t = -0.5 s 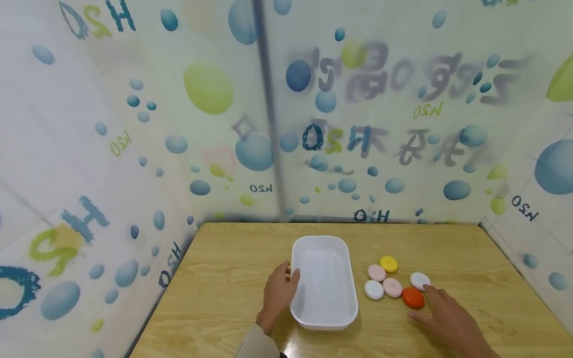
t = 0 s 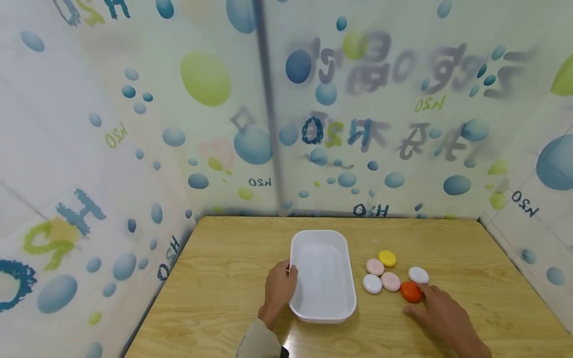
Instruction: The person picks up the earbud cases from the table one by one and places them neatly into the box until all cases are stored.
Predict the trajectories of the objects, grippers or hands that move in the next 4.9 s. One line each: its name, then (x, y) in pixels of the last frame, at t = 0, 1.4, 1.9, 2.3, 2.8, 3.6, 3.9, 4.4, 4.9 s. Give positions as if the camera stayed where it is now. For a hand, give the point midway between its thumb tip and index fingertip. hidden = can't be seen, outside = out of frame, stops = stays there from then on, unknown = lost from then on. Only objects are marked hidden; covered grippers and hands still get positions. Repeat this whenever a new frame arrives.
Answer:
red-orange earbud case: (411, 291) (402, 273) (380, 256) (355, 249) (334, 253) (319, 261) (315, 265) (313, 272) (313, 272)
right hand: (405, 297) (396, 275) (375, 259) (351, 252) (328, 256) (313, 264) (309, 269) (305, 264) (318, 256)

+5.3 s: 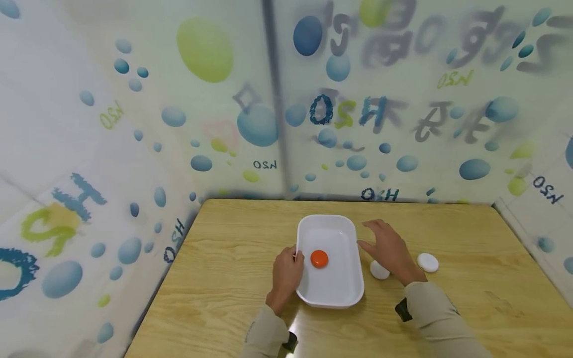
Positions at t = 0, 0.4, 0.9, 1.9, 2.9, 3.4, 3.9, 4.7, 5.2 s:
white earbud case: (428, 263) (428, 263) (428, 263) (427, 261) (400, 240) (372, 236) (352, 237) (336, 247) (334, 250)
right hand: (357, 234) (395, 244) (419, 259) (419, 261) (391, 240) (366, 236) (344, 238) (327, 250) (325, 252)

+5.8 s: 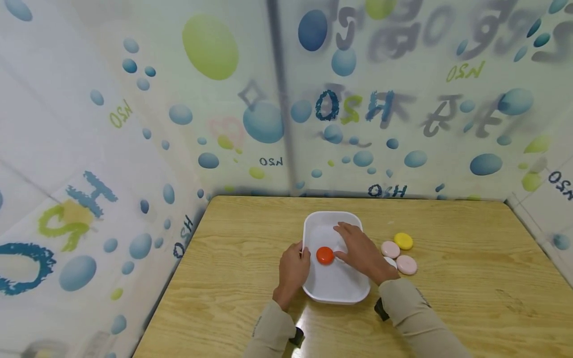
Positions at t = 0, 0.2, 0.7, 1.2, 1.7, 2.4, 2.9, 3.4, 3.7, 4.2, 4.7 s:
pink earbud case: (406, 265) (406, 265) (406, 265) (406, 265) (408, 264) (406, 263) (405, 253) (389, 243) (378, 239) (362, 240) (346, 246)
right hand: (330, 242) (336, 237) (376, 236) (400, 250) (397, 261) (394, 261) (394, 252) (379, 241) (368, 238) (350, 240) (335, 247)

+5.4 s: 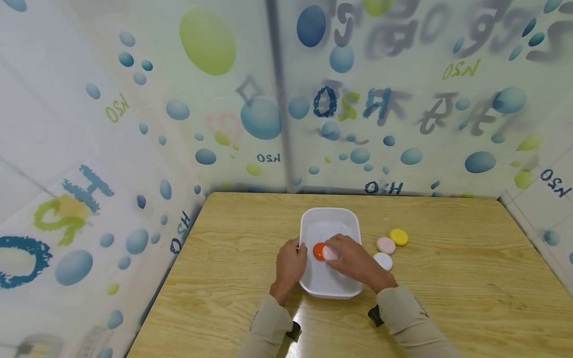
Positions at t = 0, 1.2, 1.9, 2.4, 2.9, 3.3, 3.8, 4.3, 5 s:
pink earbud case: (331, 254) (329, 266) stops
yellow earbud case: (398, 237) (398, 237) (398, 237) (398, 237) (400, 235) (400, 235) (400, 235) (400, 232) (386, 220)
right hand: (321, 255) (317, 265) (337, 240) (380, 229) (394, 234) (393, 235) (392, 235) (393, 233) (380, 221)

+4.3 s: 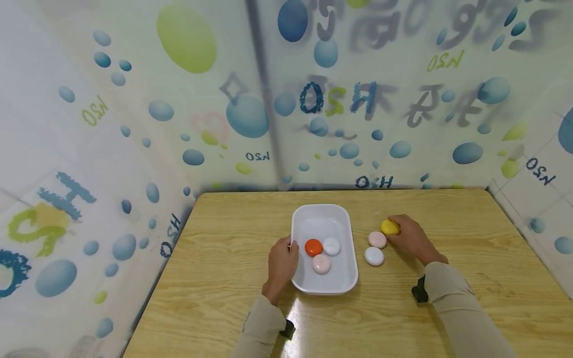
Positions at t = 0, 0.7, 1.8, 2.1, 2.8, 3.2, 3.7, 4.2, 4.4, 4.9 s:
yellow earbud case: (390, 227) (376, 215) (339, 219) (332, 225) (322, 232) stops
right hand: (384, 227) (370, 217) (333, 221) (325, 227) (315, 235) (313, 235) (315, 228) (333, 220) (342, 220) (367, 226)

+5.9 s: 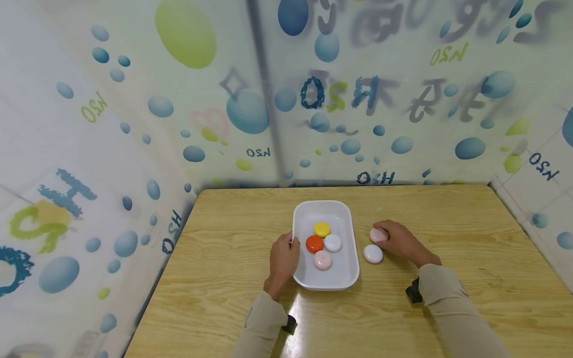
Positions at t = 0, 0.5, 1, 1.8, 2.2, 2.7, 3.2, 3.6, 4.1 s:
pink earbud case: (379, 235) (378, 234) (377, 230) (355, 222) (342, 224) (327, 234) (324, 241) stops
right hand: (370, 234) (370, 234) (370, 229) (347, 222) (333, 226) (320, 236) (316, 243) (315, 243) (325, 231)

